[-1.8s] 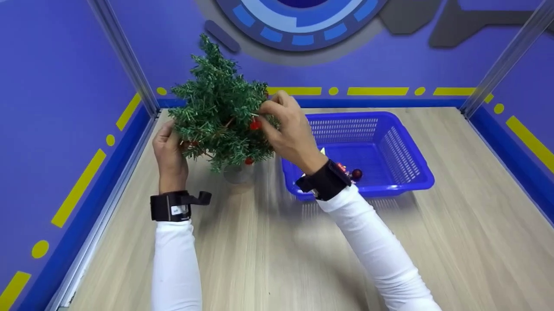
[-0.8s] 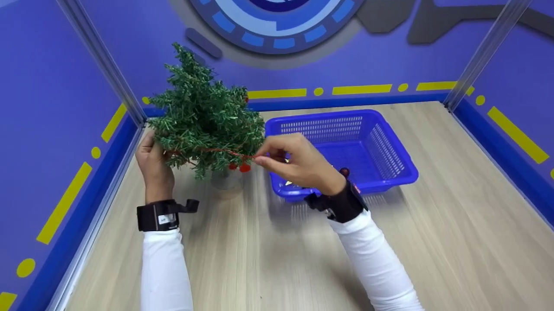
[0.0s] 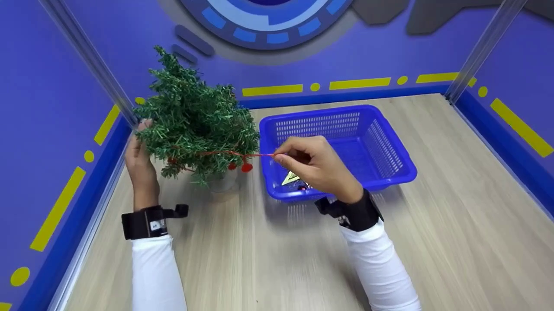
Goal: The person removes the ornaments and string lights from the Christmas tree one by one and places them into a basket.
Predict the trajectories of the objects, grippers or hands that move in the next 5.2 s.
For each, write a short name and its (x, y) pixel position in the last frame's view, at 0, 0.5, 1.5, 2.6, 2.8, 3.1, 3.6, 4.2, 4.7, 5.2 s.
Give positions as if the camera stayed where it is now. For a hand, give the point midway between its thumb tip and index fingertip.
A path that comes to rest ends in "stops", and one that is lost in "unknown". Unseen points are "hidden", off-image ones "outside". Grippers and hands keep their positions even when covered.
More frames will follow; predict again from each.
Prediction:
red string lights: (230, 155) (231, 154) (213, 167) (183, 191) (190, 189) (192, 156) (160, 196) (243, 155) (240, 166) (239, 167)
left hand: (155, 135) (171, 159) (167, 158) (168, 153) (168, 154) (170, 154) (169, 150) (159, 163) (153, 149) (171, 149)
right hand: (279, 164) (283, 163) (255, 175) (217, 200) (230, 192) (228, 156) (193, 189) (306, 156) (294, 165) (289, 167)

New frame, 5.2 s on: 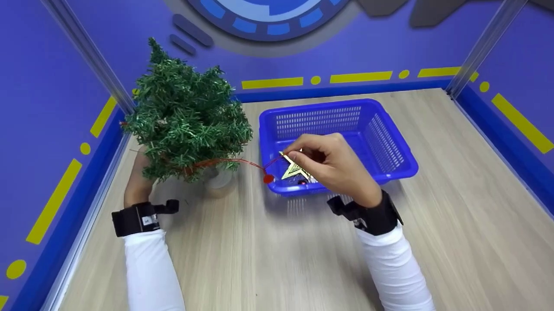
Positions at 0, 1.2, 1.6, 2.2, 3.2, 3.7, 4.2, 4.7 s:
red string lights: (239, 160) (243, 144) (244, 143) (246, 140) (257, 118) (257, 122) (246, 135) (245, 136)
left hand: (170, 142) (149, 150) unknown
right hand: (290, 161) (326, 135) (323, 134) (326, 130) (345, 114) (341, 121) (327, 150) (292, 146)

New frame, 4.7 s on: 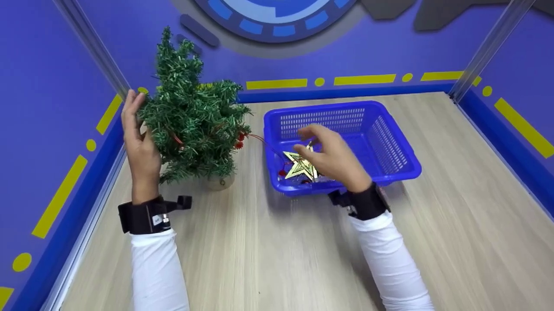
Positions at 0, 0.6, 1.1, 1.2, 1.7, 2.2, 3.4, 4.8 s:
red string lights: (251, 135) (252, 140) (261, 127) (261, 123) (253, 104) (264, 112) (255, 140) (255, 133)
left hand: (151, 110) (138, 114) (147, 112) (147, 112) (148, 111) (147, 115) (139, 123) (134, 112)
right hand: (297, 146) (267, 162) (283, 139) (284, 133) (266, 103) (280, 115) (311, 155) (312, 146)

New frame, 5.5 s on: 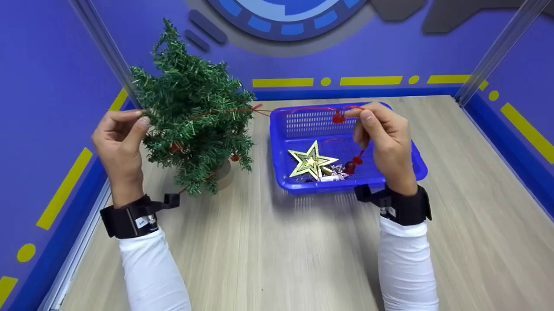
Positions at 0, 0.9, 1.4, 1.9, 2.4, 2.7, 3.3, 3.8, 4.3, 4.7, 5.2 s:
red string lights: hidden (257, 129) (261, 114) (259, 117) (259, 134) (257, 144) (248, 149) (252, 139) (252, 134) (239, 147) (238, 136)

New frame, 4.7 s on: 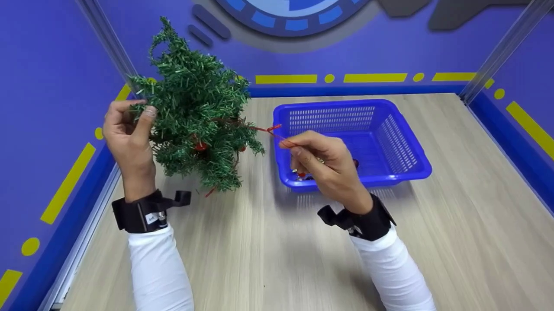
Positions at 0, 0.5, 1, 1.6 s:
red string lights: (268, 130) (261, 122) (229, 133) (256, 146)
right hand: (291, 151) (273, 149) (237, 157) (277, 169)

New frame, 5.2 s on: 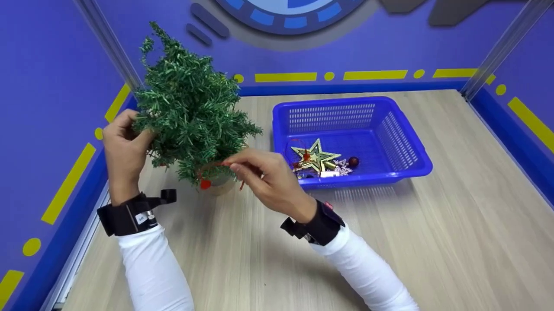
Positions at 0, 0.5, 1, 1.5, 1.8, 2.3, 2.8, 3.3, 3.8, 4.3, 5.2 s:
red string lights: (220, 166) (236, 178) (246, 174) (248, 177) (249, 175) (250, 176) (259, 171) (274, 143) (272, 161) (256, 201) (256, 215)
left hand: (157, 130) (159, 135) (135, 113) (143, 123) (153, 133) (139, 142) (155, 135) (170, 132) (172, 126) (176, 127) (173, 130)
right hand: (235, 168) (254, 177) (270, 174) (267, 172) (269, 170) (270, 170) (276, 163) (300, 136) (297, 155) (281, 205) (280, 223)

